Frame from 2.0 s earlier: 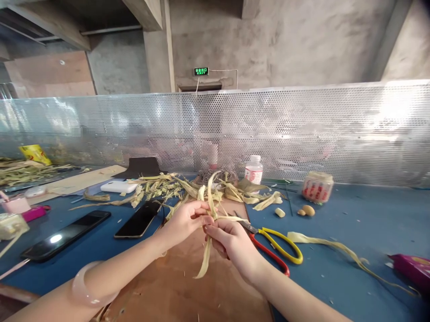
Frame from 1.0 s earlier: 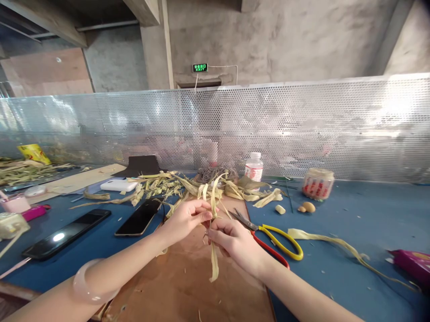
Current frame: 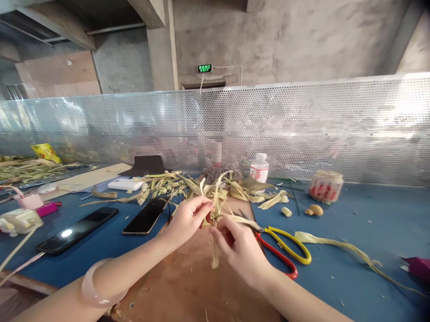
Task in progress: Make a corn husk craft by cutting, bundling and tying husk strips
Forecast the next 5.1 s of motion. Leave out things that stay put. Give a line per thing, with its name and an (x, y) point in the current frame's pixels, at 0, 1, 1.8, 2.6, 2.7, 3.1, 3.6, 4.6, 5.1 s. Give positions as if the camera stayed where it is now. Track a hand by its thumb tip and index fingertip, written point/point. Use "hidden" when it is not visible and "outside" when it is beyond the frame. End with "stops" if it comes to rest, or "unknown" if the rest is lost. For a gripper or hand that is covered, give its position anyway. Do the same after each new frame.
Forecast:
knotted corn husk strip bundle: (214, 216) (222, 215) (219, 211) (221, 213) (221, 213) (220, 212) (220, 211) (219, 210) (222, 205)
left hand: (214, 204)/(215, 213) (223, 224)/(223, 226) (220, 217)/(221, 211) (221, 219)/(224, 211) (221, 219)/(225, 211) (218, 217)/(223, 210) (218, 214)/(221, 205) (217, 216)/(223, 205) (217, 209)/(215, 210)
right hand: (213, 231)/(220, 242) (226, 208)/(232, 223) (227, 215)/(221, 218) (225, 215)/(227, 223) (225, 216)/(228, 222) (225, 216)/(227, 221) (225, 222)/(220, 227) (222, 215)/(224, 229) (228, 207)/(232, 220)

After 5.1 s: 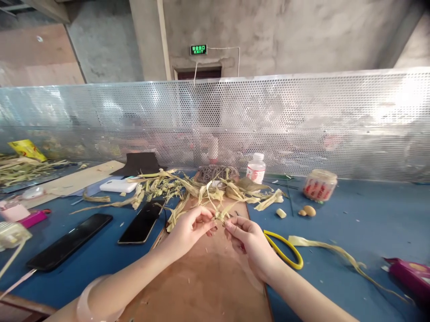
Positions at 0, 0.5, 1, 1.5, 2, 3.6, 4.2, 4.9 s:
knotted corn husk strip bundle: (220, 217) (218, 221) (218, 223) (218, 223) (219, 224) (219, 225) (218, 231) (214, 234)
left hand: (214, 222)/(212, 222) (212, 227)/(212, 230) (215, 229)/(218, 224) (211, 226)/(219, 222) (210, 225)/(220, 222) (215, 231)/(223, 217) (220, 243)/(227, 221) (212, 234)/(224, 216)
right hand: (226, 222)/(230, 233) (224, 223)/(228, 233) (224, 227)/(225, 237) (226, 226)/(228, 235) (227, 228)/(230, 235) (224, 219)/(223, 236) (224, 228)/(226, 239) (215, 232)/(210, 242)

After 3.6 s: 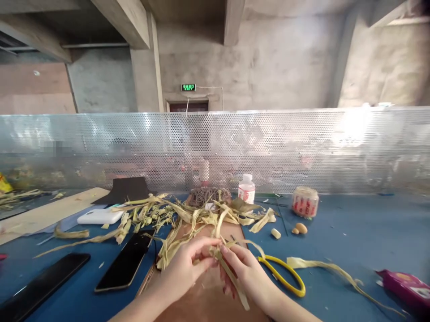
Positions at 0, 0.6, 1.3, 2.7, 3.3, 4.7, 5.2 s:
knotted corn husk strip bundle: (218, 251) (217, 260) (213, 264) (202, 243) (209, 245) (202, 243) (204, 241)
left hand: (214, 259)/(221, 242) (220, 274)/(226, 246) (211, 265)/(222, 241) (204, 249)/(206, 233) (210, 253)/(211, 245) (200, 234)/(198, 238) (203, 237)/(205, 235)
right hand: (222, 245)/(223, 265) (224, 255)/(226, 268) (213, 262)/(209, 275) (214, 253)/(211, 248) (213, 255)/(215, 247) (211, 254)/(209, 240) (215, 252)/(208, 238)

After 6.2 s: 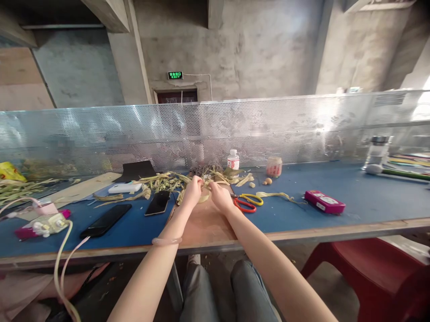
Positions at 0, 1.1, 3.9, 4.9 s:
left hand: (201, 182)/(203, 183) (199, 182)/(199, 182) (193, 180)/(193, 182) (196, 179)/(197, 180)

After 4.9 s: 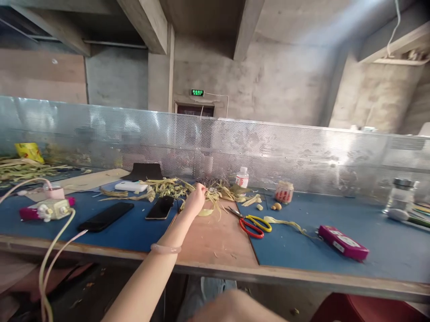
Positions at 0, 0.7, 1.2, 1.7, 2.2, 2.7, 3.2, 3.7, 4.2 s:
left hand: (205, 188)/(205, 189) (203, 189)/(204, 190) (205, 189)/(206, 191) (206, 191)/(206, 193) (208, 191)/(209, 193) (211, 192)/(210, 196) (211, 193)/(209, 195) (210, 194)/(209, 197) (205, 191)/(205, 195)
right hand: outside (210, 199)/(207, 188) (217, 206)/(208, 187) (218, 207)/(209, 187) (218, 205)/(211, 187) (217, 204)/(212, 188) (213, 200)/(212, 190) (217, 203)/(210, 189) (213, 205)/(207, 188)

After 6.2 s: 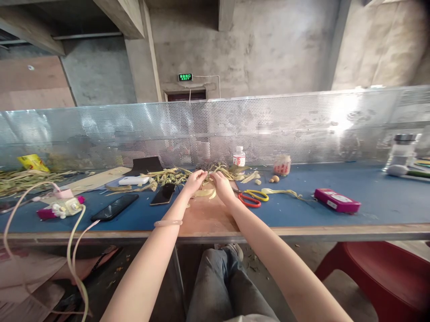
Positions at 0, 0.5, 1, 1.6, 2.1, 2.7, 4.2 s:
left hand: (208, 174)/(208, 179) (211, 177)/(211, 181) (212, 181)/(211, 183) (208, 178)/(208, 180) stops
right hand: (214, 179)/(207, 176) (217, 181)/(210, 177) (215, 180)/(210, 179) (214, 180)/(214, 170) (212, 185)/(207, 182) (211, 183)/(206, 179) (207, 182)/(209, 185)

